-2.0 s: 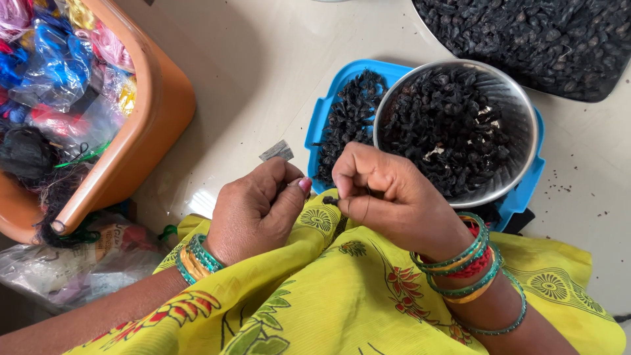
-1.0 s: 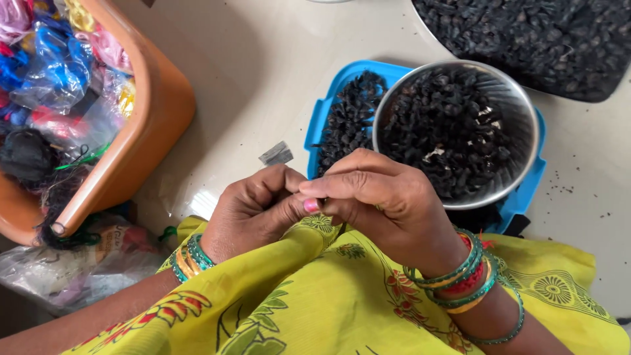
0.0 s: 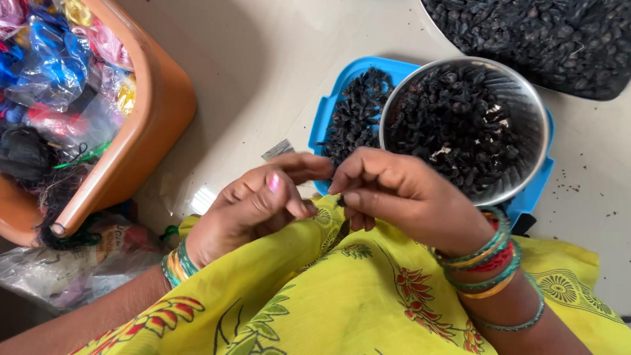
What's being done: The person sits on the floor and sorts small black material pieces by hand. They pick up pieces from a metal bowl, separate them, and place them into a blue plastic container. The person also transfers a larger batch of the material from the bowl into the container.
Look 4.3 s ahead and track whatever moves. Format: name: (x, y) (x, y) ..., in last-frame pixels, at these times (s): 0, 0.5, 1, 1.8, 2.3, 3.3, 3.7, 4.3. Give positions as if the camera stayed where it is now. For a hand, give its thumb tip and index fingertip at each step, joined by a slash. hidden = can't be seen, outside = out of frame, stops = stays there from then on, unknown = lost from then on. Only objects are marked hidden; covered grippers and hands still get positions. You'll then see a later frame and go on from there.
left hand: (280, 177)/(295, 215) (294, 194)/(273, 227) (247, 169)/(266, 190) (266, 234)/(283, 251) outside (380, 278)/(401, 251) (367, 235)/(369, 232) outside
right hand: (350, 198)/(340, 194) (400, 173)/(392, 169) (394, 124)/(377, 111) outside outside outside outside (290, 208)/(286, 204)

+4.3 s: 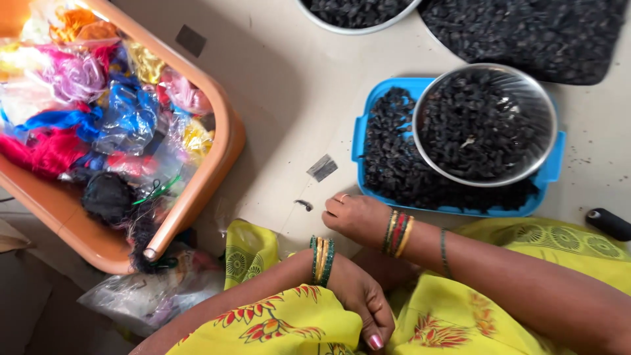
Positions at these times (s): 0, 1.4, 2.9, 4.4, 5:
small black fabric bud: (304, 204) (430, 184) hidden hidden hidden
left hand: (377, 346)/(361, 346) (396, 294)/(395, 296) (381, 233)/(385, 217) (365, 209)/(375, 220) (405, 303)/(406, 304)
right hand: (339, 222)/(335, 218) (434, 175)/(421, 172) (414, 247)/(414, 238) (403, 206)/(399, 206) (335, 204)/(333, 195)

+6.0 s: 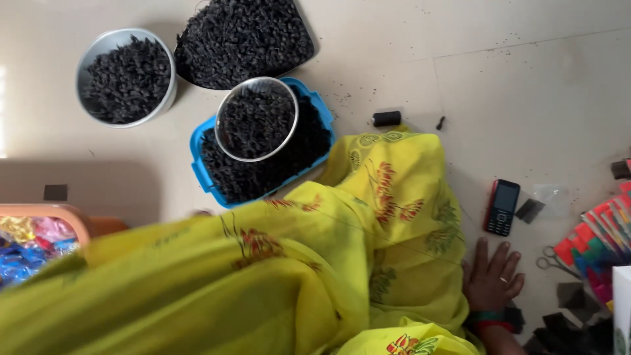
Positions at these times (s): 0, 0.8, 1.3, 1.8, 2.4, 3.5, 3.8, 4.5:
left hand: (246, 259)/(248, 257) (107, 234)/(109, 235) (128, 97)/(132, 109) (365, 248)/(368, 262) (336, 197)/(330, 210) (315, 170)/(316, 183) (311, 170)/(315, 184) (291, 177)/(295, 193)
right hand: (466, 263)/(486, 240) (460, 260)/(481, 239) (457, 268)/(476, 248) (449, 279)/(470, 259) (460, 273)/(477, 253) (469, 266)/(490, 251) (486, 242)/(494, 242) (433, 243)/(422, 239)

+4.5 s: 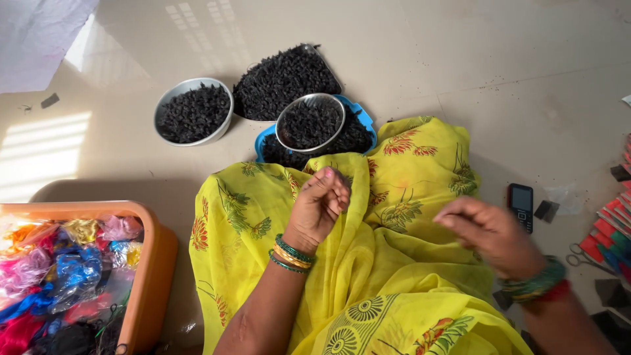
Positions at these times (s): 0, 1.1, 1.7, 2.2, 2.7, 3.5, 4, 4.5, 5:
steel bowl of black pieces: (310, 122) (310, 122) (310, 122) (310, 122) (310, 122) (310, 122) (310, 122) (310, 122) (329, 123)
thin black thread: hidden hidden (449, 186) (436, 191) (436, 192) (420, 199) (495, 210) hidden hidden
left hand: (333, 172)/(336, 185) (434, 253)/(440, 225) (361, 184)/(367, 188) (369, 197)/(373, 195) (371, 198)/(373, 191) (383, 212)/(384, 211) (375, 200)/(374, 200) (406, 244)/(406, 241) (405, 245)/(406, 244)
right hand: (449, 220)/(440, 221) (430, 243)/(432, 238) (572, 196)/(568, 197) unknown

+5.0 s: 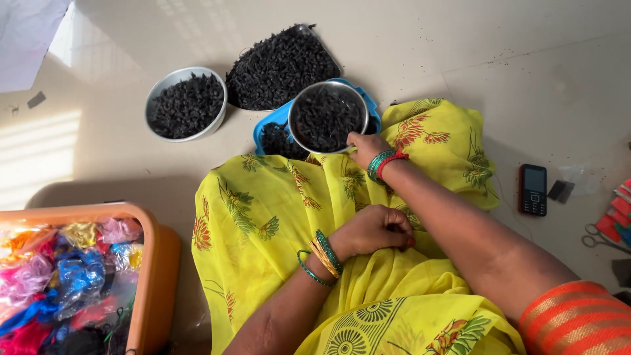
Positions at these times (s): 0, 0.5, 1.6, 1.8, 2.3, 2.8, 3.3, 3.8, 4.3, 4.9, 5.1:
steel bowl of black pieces: (328, 117) (398, 112) (448, 214) stops
small black fabric bud: hidden hidden hidden hidden hidden (444, 204) (407, 193) (401, 192) (399, 200) (391, 192) (396, 187)
thin black thread: hidden hidden (500, 195) hidden hidden hidden (506, 195) (510, 212) (512, 202) stops
left hand: (409, 244)/(410, 243) (461, 322)/(475, 311) (369, 184)/(369, 186) (371, 183)/(372, 183) (372, 181)/(374, 180) (373, 181)/(375, 179) (390, 192)/(393, 191) (393, 196)/(395, 197) (390, 197)/(391, 196) (386, 190)/(385, 190) (388, 191)/(389, 189)
right hand: (353, 151)/(351, 141) (431, 159)/(430, 149) (618, 184)/(603, 185) (624, 170)/(626, 152) (455, 207)/(445, 200) (449, 211)/(441, 200) (426, 196)/(419, 185) (408, 202)/(413, 197) (423, 205)/(421, 175) (415, 208)/(413, 212) (400, 221)/(399, 224)

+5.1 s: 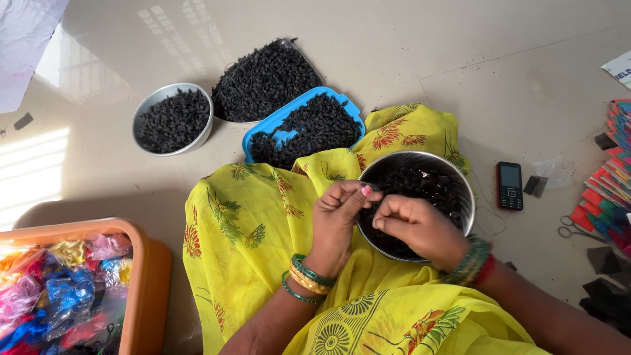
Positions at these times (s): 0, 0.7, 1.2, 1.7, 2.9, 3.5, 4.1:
small black fabric bud: (374, 188) (376, 190) (380, 195) (385, 204) (371, 202) (355, 200) (329, 189)
left hand: (366, 192)/(367, 190) (367, 193)/(367, 191) (374, 197)/(372, 197) (384, 208)/(384, 208) (366, 205)/(364, 205) (349, 201)/(352, 198) (329, 194)/(331, 189)
right hand: (380, 221)/(380, 224) (383, 213)/(385, 216) (393, 196)/(394, 197) (398, 192)/(400, 195) (393, 236)/(374, 185) (428, 224)/(409, 201) (466, 266)/(411, 256)

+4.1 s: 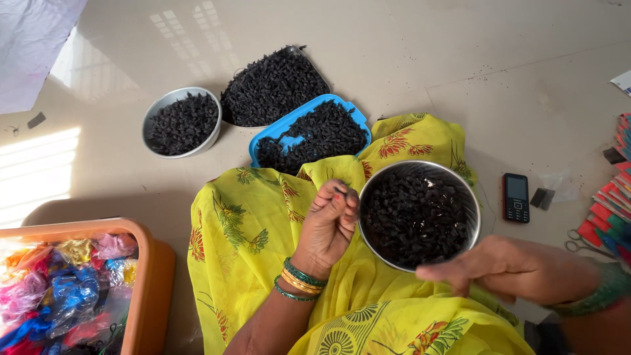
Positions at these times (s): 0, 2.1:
left hand: (340, 196)/(342, 192) (399, 253)/(401, 249)

